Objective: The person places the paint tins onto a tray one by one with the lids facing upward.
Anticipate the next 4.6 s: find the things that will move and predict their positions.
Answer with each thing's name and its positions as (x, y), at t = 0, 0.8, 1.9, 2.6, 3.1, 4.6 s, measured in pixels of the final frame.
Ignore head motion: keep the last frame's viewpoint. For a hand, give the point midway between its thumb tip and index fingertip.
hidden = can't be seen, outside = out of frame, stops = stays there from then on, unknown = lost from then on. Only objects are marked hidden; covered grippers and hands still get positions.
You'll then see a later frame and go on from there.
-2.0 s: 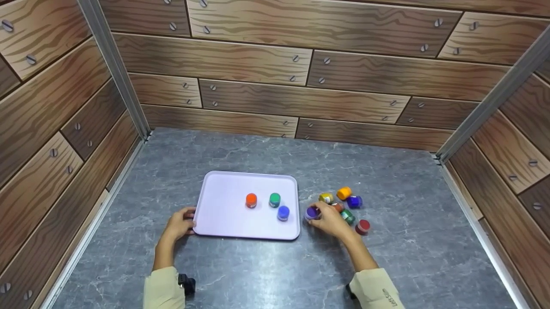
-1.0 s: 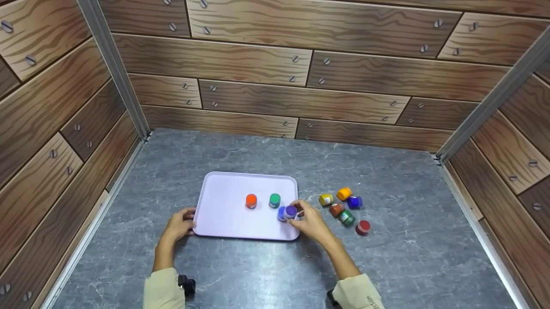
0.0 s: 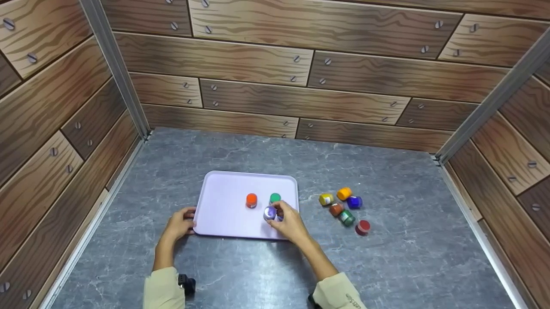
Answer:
purple paint tin: (270, 213) (261, 218) stops
right hand: (278, 216) (270, 222) (276, 219) (328, 206) (363, 212) (369, 229)

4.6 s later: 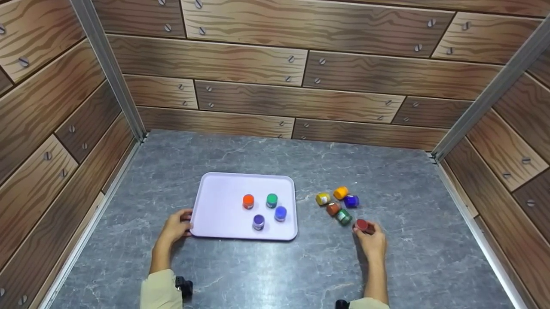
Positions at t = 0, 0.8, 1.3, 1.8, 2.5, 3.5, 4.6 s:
dark red paint tin: (362, 226) (362, 220) (352, 216) (334, 215) (312, 215) (286, 221) (276, 226)
right hand: (366, 228) (366, 222) (357, 217) (340, 217) (317, 218) (291, 223) (282, 229)

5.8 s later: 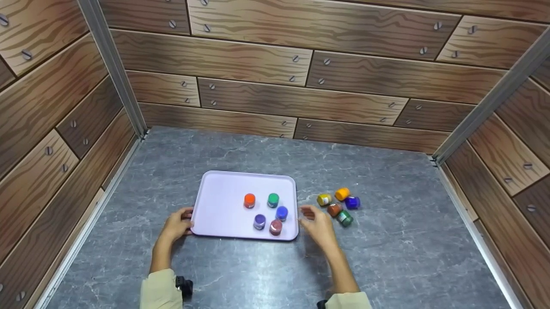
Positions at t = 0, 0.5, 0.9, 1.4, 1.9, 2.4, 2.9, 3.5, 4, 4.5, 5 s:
right hand: (307, 216) (336, 211) (354, 217) (354, 220) (352, 219) (350, 221) (352, 225) (353, 225) (353, 225) (350, 223) (344, 221)

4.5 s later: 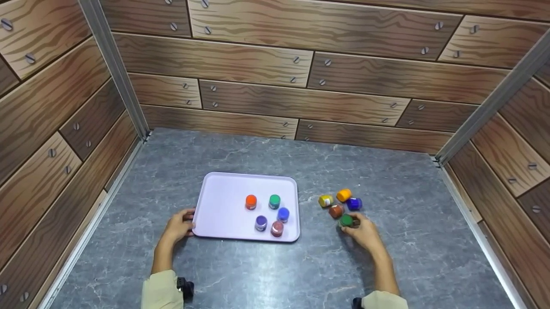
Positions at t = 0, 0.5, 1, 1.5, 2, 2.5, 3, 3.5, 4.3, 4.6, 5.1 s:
dark green paint tin: (345, 221) (340, 219) (331, 217) (323, 215) (316, 211) (309, 204) (304, 198) (298, 195) (292, 197) stops
right hand: (352, 224) (346, 222) (336, 220) (329, 218) (322, 214) (315, 208) (310, 203) (305, 200) (300, 201) stops

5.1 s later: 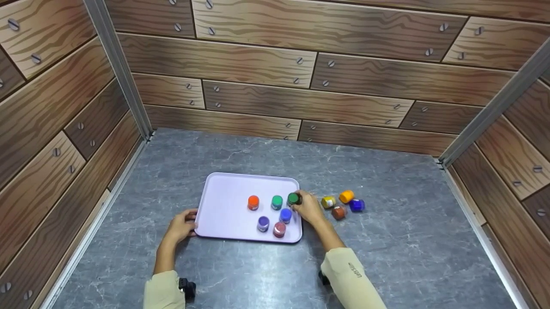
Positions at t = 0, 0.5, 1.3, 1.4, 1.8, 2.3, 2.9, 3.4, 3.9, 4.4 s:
right hand: (301, 203) (304, 202) (336, 200) (340, 202) (350, 209) (348, 213) (346, 220) (344, 222) (344, 222) (338, 219)

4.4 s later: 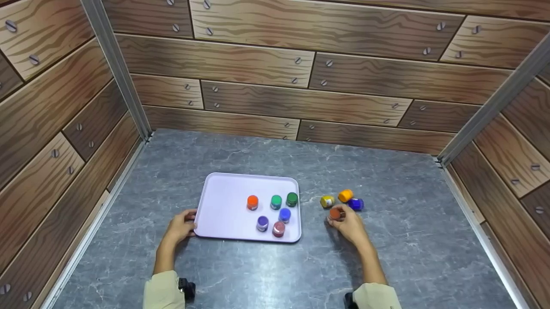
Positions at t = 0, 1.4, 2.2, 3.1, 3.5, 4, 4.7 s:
brown paint tin: (334, 215) (306, 217) (296, 225) (292, 228) stops
right hand: (338, 218) (311, 221) (303, 227) (300, 231) (301, 230) (315, 220) (351, 203)

